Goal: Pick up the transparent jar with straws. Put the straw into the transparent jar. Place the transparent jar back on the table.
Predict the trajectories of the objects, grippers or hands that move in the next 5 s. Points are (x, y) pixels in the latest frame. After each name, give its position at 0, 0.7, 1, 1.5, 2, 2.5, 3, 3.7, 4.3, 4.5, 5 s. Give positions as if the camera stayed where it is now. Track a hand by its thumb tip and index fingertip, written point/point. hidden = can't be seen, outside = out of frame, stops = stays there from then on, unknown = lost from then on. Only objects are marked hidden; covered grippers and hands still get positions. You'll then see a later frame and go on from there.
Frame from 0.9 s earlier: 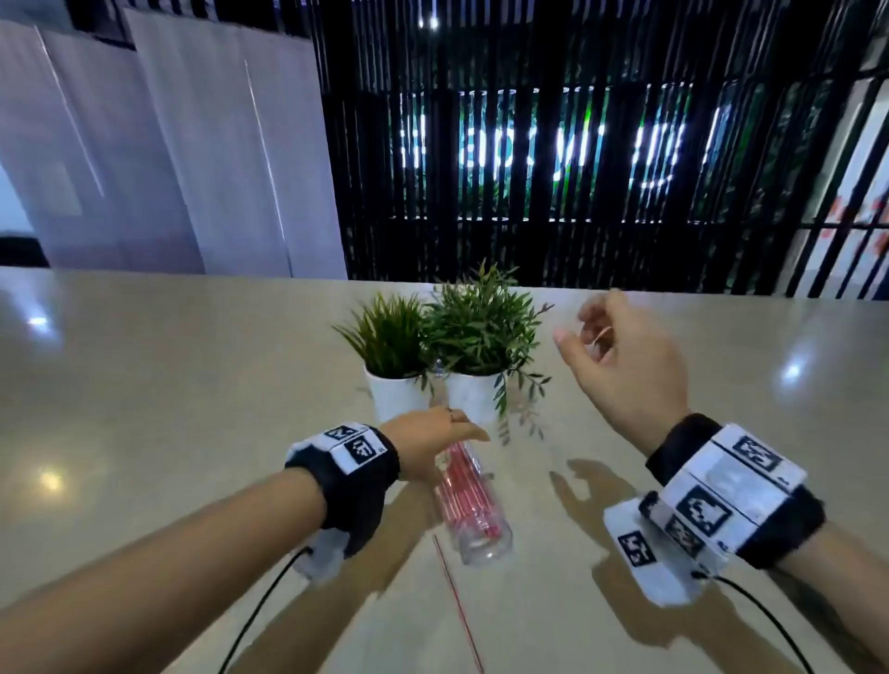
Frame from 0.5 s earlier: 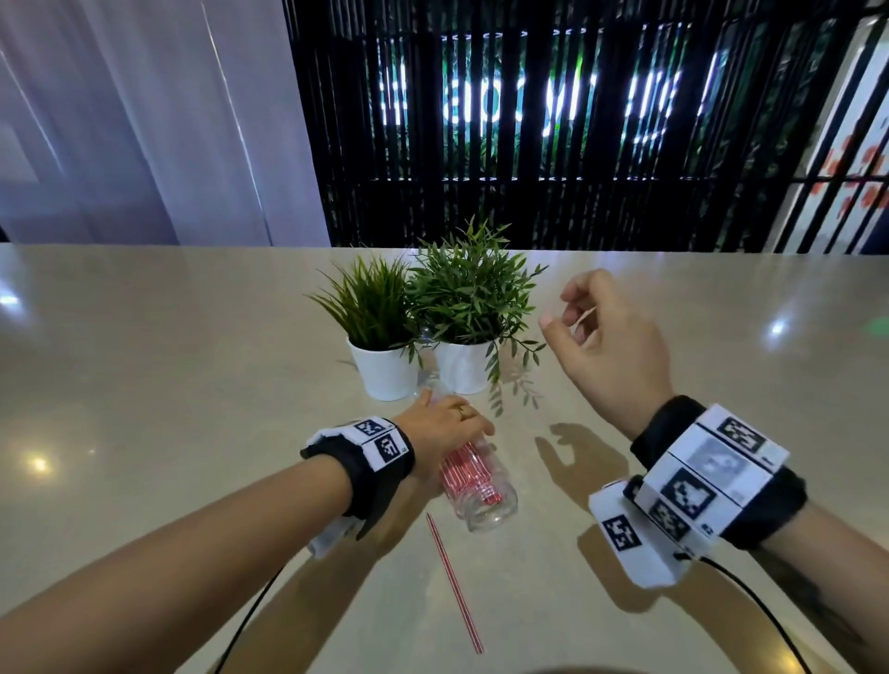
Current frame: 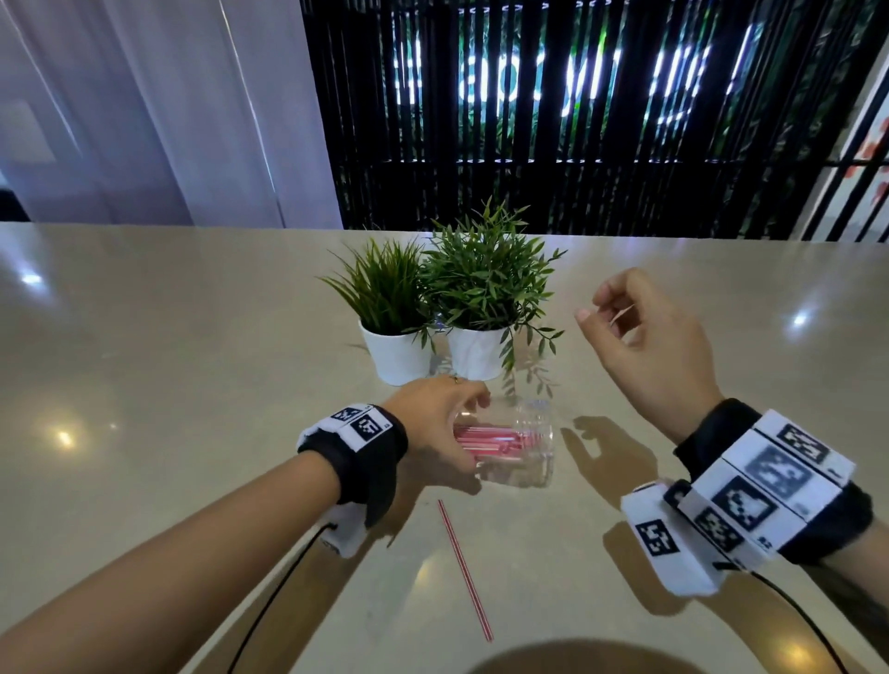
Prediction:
transparent jar with red straws: (493, 442) (396, 398) (398, 401) (410, 401) (426, 399) (502, 372) (530, 335) (531, 327) (592, 338) (643, 325) (643, 327)
red and white striped straw: (465, 570) (465, 570) (468, 568) (443, 521) (527, 400) (594, 128) (560, 189) hidden hidden hidden hidden
left hand: (482, 472)/(488, 409) (419, 392)/(406, 377) (420, 390)/(413, 373) (428, 387)/(424, 367) (442, 385)/(443, 364) (530, 368)/(519, 329) (565, 336)/(547, 294) (564, 326)/(545, 284) (597, 334)/(559, 273) (612, 325)/(610, 302) (612, 349)/(614, 290)
right hand: (580, 308)/(593, 306) (447, 540)/(477, 542) (452, 526)/(456, 506) (455, 528)/(465, 527) (501, 359)/(517, 380) (615, 93)/(616, 100) (566, 147)/(571, 170) (596, 239)/(603, 219) (591, 375)/(567, 311) (611, 369)/(612, 307) (627, 352)/(654, 291)

